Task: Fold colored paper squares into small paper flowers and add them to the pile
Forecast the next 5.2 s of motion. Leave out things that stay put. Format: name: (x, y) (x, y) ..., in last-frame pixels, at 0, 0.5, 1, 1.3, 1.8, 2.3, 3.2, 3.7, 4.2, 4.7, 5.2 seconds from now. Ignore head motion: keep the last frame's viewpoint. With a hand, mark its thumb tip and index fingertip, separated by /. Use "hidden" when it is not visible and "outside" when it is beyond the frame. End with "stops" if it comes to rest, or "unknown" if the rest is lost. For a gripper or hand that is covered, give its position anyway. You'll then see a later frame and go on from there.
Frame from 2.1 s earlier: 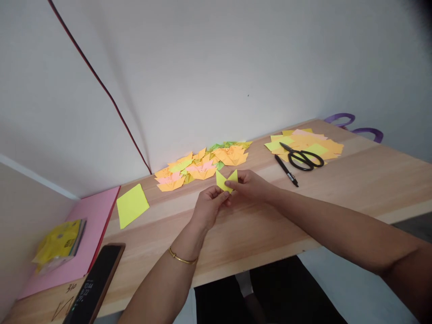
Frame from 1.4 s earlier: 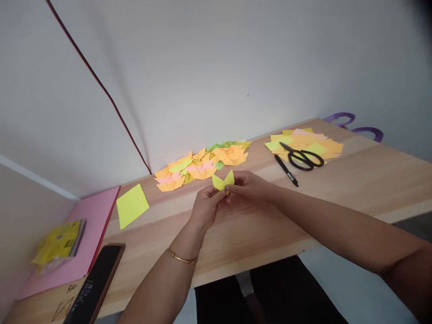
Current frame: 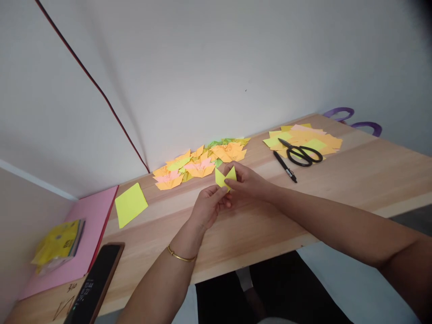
folded yellow paper flower: (225, 182) (224, 182) (222, 181) (223, 182) (227, 182) (226, 181) (220, 179) (220, 179) (226, 181) (232, 184) (233, 187)
left hand: (228, 189)/(228, 194) (228, 190)/(228, 189) (226, 190)/(225, 190) (227, 190)/(223, 195) (223, 186)/(222, 189) (215, 181)/(221, 190) (222, 186)/(221, 188) (222, 186)/(221, 191) (227, 188)/(225, 196) (227, 192)/(230, 194) (225, 190)/(225, 196)
right hand: (226, 183)/(227, 176) (226, 183)/(225, 174) (225, 181)/(229, 191) (224, 188)/(226, 189) (226, 185)/(230, 186) (225, 183)/(230, 185) (225, 183)/(225, 190) (225, 183)/(228, 191) (225, 183)/(228, 187) (227, 190)/(225, 186) (229, 172)/(227, 182)

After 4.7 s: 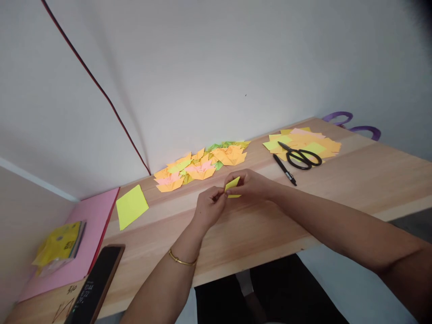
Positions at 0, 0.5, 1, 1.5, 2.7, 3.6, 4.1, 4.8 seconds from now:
folded yellow paper flower: (232, 187) (233, 190) (231, 189) (223, 182) (225, 185) (218, 183) (220, 183) (223, 183)
left hand: (228, 195)/(231, 196) (225, 193)/(225, 198) (225, 191)/(226, 197) (226, 190)/(224, 189) (228, 194)/(226, 196) (222, 188)/(222, 187) (224, 190)/(224, 189) (223, 189)/(225, 189)
right hand: (227, 193)/(226, 188) (229, 175)/(227, 184) (233, 192)/(230, 191) (226, 191)/(223, 188) (226, 181)/(228, 187) (227, 186)/(233, 188) (233, 171)/(234, 174) (227, 190)/(227, 193)

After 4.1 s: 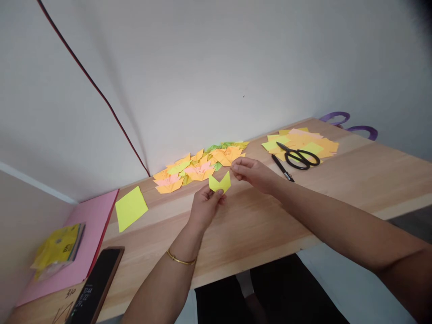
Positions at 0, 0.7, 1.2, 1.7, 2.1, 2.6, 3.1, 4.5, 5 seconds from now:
folded yellow paper flower: (219, 184) (222, 184) (224, 189) (225, 185) (223, 184) (220, 182) (223, 184) (222, 179) (226, 177)
right hand: (232, 172)/(233, 174) (227, 191)/(226, 194) (228, 193)/(228, 195) (229, 189)/(224, 190) (225, 188)/(223, 191) (224, 189)/(222, 190) (224, 189)/(223, 190) (222, 191)/(223, 188) (225, 183)/(225, 181)

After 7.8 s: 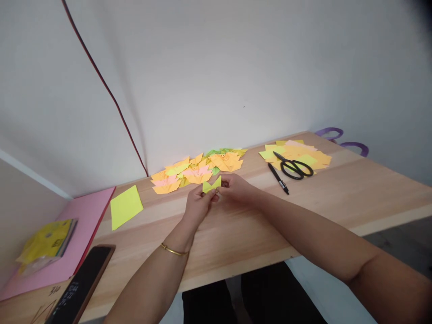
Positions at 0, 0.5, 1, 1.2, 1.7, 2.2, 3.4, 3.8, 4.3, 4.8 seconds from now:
left hand: (216, 190)/(216, 190) (216, 189)/(216, 187) (215, 191)/(216, 192) (215, 189)/(214, 189) (216, 190)/(215, 191) (214, 194)/(217, 195) (214, 192)/(211, 195) (211, 190)/(208, 193) (211, 191)/(208, 193) (214, 191)/(212, 194)
right hand: (219, 191)/(216, 192) (222, 188)/(224, 188) (219, 191)/(216, 191) (219, 187)/(217, 187) (217, 189)/(216, 190) (221, 193)/(218, 194) (219, 178)/(223, 184) (220, 180)/(218, 167) (224, 190)/(215, 177) (223, 192)/(221, 192)

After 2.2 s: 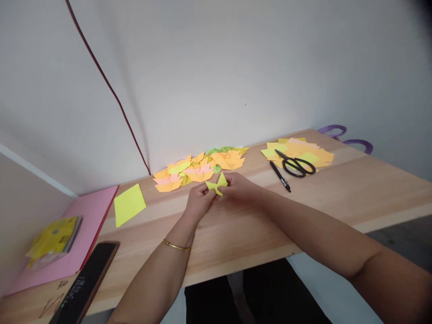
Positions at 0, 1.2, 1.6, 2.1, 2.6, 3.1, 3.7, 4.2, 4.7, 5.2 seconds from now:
left hand: (215, 192)/(219, 193) (216, 189)/(213, 193) (213, 187)/(209, 190) (213, 189)/(209, 191) (216, 189)/(213, 192) (218, 193)/(216, 192) (219, 192)/(217, 192) (219, 199)/(219, 196) (221, 194)/(217, 197) (219, 191)/(216, 197)
right hand: (223, 191)/(219, 192) (220, 176)/(225, 182) (221, 178)/(220, 165) (226, 188)/(216, 175) (225, 189)/(223, 189) (223, 187)/(221, 185) (222, 186)/(220, 185) (222, 189)/(221, 188) (223, 186)/(221, 186) (221, 185)/(219, 183)

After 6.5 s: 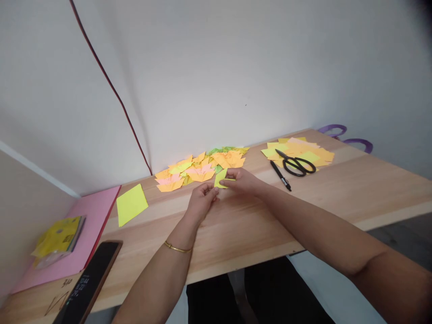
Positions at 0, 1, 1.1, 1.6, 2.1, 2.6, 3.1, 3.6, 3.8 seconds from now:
folded yellow paper flower: (221, 180) (223, 187) (223, 188) (223, 190) (221, 190) (220, 184) (222, 181) stops
left hand: (219, 188)/(219, 190) (216, 186)/(215, 189) (216, 186)/(214, 190) (219, 188)/(215, 190) (214, 188)/(213, 189) (212, 183)/(212, 187) (220, 189)/(220, 191) stops
right hand: (222, 183)/(219, 182) (221, 185)/(217, 180) (221, 185)/(218, 181) (220, 187)/(219, 185) (219, 186)/(217, 185) (220, 186)/(215, 176) (220, 181)/(223, 184) (221, 183)/(226, 188) (223, 184)/(226, 189)

